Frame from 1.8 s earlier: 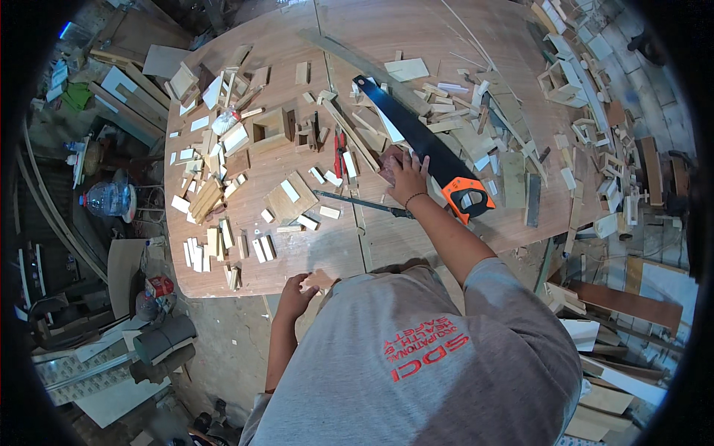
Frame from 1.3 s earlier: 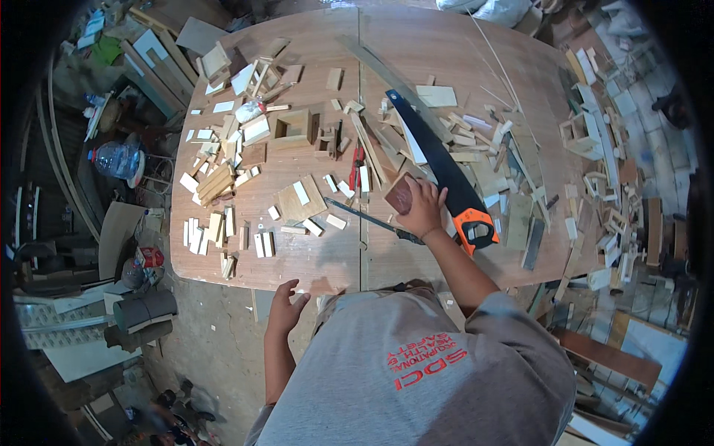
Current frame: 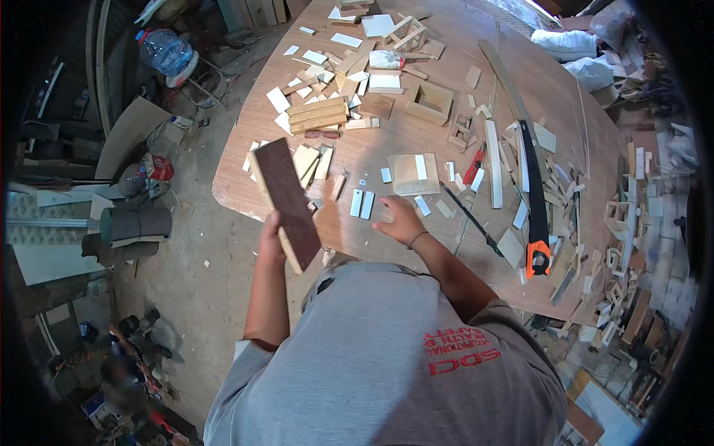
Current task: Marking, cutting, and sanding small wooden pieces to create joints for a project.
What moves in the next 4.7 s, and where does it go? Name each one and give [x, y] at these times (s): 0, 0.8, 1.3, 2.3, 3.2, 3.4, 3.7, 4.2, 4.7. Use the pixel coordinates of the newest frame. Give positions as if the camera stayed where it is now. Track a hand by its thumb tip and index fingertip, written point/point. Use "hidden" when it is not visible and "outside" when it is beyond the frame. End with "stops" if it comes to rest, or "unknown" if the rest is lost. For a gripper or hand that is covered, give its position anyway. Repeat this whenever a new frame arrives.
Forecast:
sanding board with dark red sandpaper: [286, 204] [297, 162] [299, 160] [301, 178] [317, 178] [321, 175] [322, 167] [327, 169] [317, 171]
small white-faced wooden block: [367, 205] [306, 166] [312, 167] [336, 180] [345, 170] [338, 193] [353, 163] [361, 167] [333, 157]
left hand: [273, 213]/[296, 193] [269, 141]/[315, 145] [276, 133]/[319, 136] [273, 148]/[319, 151] [293, 149]/[335, 149] [296, 145]/[339, 150] [296, 136]/[340, 139] [310, 143]/[353, 155] [293, 138]/[336, 138]
right hand: [378, 227]/[382, 198] [305, 199]/[315, 150] [308, 201]/[311, 142] [322, 186]/[326, 172] [320, 196]/[328, 185] [315, 208]/[326, 196] [333, 173]/[341, 167] [343, 180]/[359, 146] [324, 196]/[331, 149]

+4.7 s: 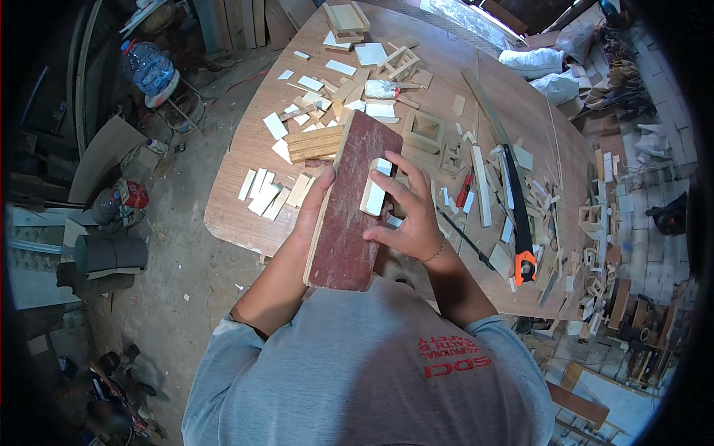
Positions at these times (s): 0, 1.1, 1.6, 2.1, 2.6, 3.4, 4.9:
sanding board with dark red sandpaper: [353, 201] [358, 201] [357, 197] [359, 185] [359, 189] [360, 195] [352, 194]
small white-faced wooden block: [376, 187] [388, 173] [387, 176] [351, 253] [348, 253] [373, 190] [388, 175]
left hand: [328, 167]/[370, 168] [336, 166]/[379, 172] [328, 165]/[372, 169] [334, 152]/[384, 157] [339, 158]/[384, 165] [337, 164]/[378, 162] [330, 161]/[377, 165]
right hand: [364, 226]/[375, 180] [366, 209]/[383, 169] [369, 200]/[389, 164] [346, 273]/[347, 240] [352, 251]/[353, 218] [363, 220]/[378, 177] [360, 234]/[368, 199]

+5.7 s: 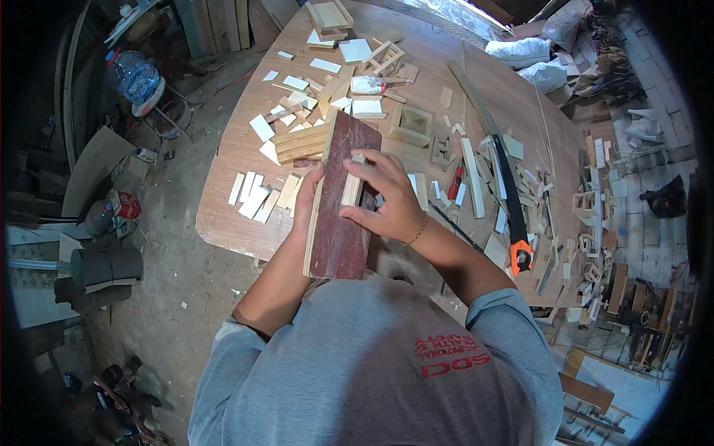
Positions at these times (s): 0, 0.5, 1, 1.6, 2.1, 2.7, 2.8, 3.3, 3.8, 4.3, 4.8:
small white-faced wooden block: [354, 183] [322, 263] [333, 239] [330, 226] [364, 172] [353, 186] [323, 261] [352, 189] [336, 238] [347, 203] [360, 178]
right hand: [344, 218]/[345, 169] [332, 251]/[335, 220] [332, 267]/[332, 238] [330, 245]/[335, 211] [347, 208]/[364, 174] [344, 200]/[361, 176] [321, 283]/[324, 269] [339, 221]/[348, 183] [334, 265]/[328, 232] [335, 238]/[343, 198] [342, 217]/[355, 179]

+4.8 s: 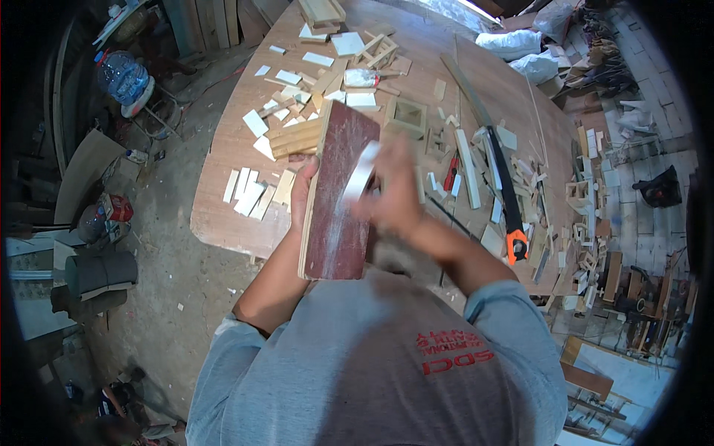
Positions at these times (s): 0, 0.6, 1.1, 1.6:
small white-faced wooden block: [361, 171] [327, 254] [366, 169] [355, 210]
left hand: [311, 158]/[358, 152] [303, 165]/[356, 157] [294, 166]/[347, 156] [315, 162]/[363, 157]
right hand: [344, 210]/[356, 172] [327, 280]/[326, 253] [362, 197]/[369, 160] [344, 250]/[354, 201]

